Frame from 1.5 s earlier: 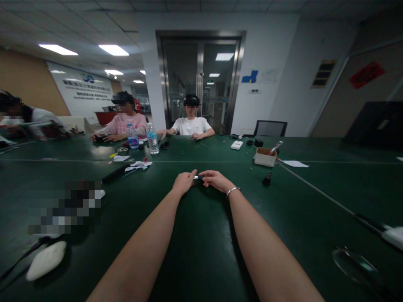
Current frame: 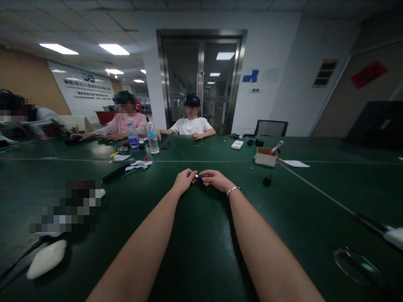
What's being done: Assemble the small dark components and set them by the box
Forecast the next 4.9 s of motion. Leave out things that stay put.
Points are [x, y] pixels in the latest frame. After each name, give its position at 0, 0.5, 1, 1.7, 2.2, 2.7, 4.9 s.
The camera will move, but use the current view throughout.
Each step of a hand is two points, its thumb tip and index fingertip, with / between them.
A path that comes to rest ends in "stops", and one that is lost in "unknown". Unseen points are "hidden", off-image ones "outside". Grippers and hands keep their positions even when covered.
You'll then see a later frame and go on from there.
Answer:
right hand: [202, 180]/[199, 175] [202, 179]/[200, 174] [202, 179]/[200, 174] [201, 181]/[199, 175] [201, 182]/[198, 176] [201, 182]/[198, 176] [194, 177]/[198, 175]

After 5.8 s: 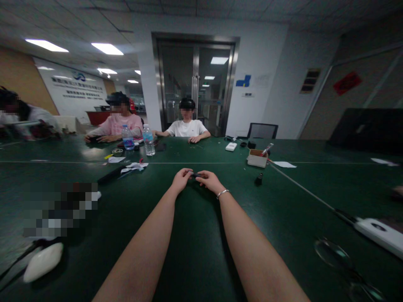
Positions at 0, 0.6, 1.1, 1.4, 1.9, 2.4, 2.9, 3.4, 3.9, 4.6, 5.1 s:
left hand: [192, 172]/[193, 171] [194, 177]/[194, 174] [195, 176]/[195, 178] [195, 174]/[194, 180] [195, 174]/[194, 180] [194, 174]/[194, 180] [194, 176]/[195, 176] [194, 178]/[195, 174] [194, 176]/[194, 174] [193, 177]/[194, 177] [192, 183]/[192, 182]

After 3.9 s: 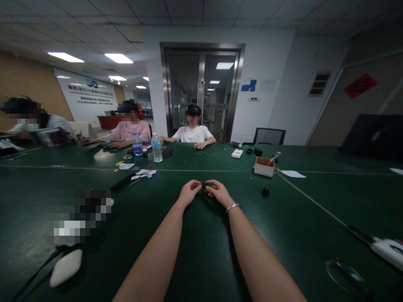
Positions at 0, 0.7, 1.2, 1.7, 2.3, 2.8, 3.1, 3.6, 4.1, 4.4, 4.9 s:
left hand: [201, 187]/[201, 184] [201, 188]/[201, 188] [199, 194]/[200, 192] [202, 187]/[202, 187] [200, 189]/[201, 185] [200, 187]/[201, 185] [200, 187]/[200, 185] [199, 187]/[201, 188] stops
right hand: [206, 187]/[205, 183] [205, 191]/[205, 185] [205, 195]/[204, 190] [209, 190]/[207, 185] [207, 188]/[206, 186] [207, 188]/[205, 185] stops

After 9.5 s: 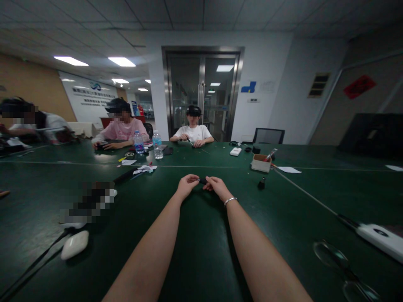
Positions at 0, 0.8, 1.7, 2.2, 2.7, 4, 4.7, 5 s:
right hand: [205, 177]/[205, 183] [206, 179]/[205, 177] [205, 181]/[205, 174] [205, 179]/[204, 178] stops

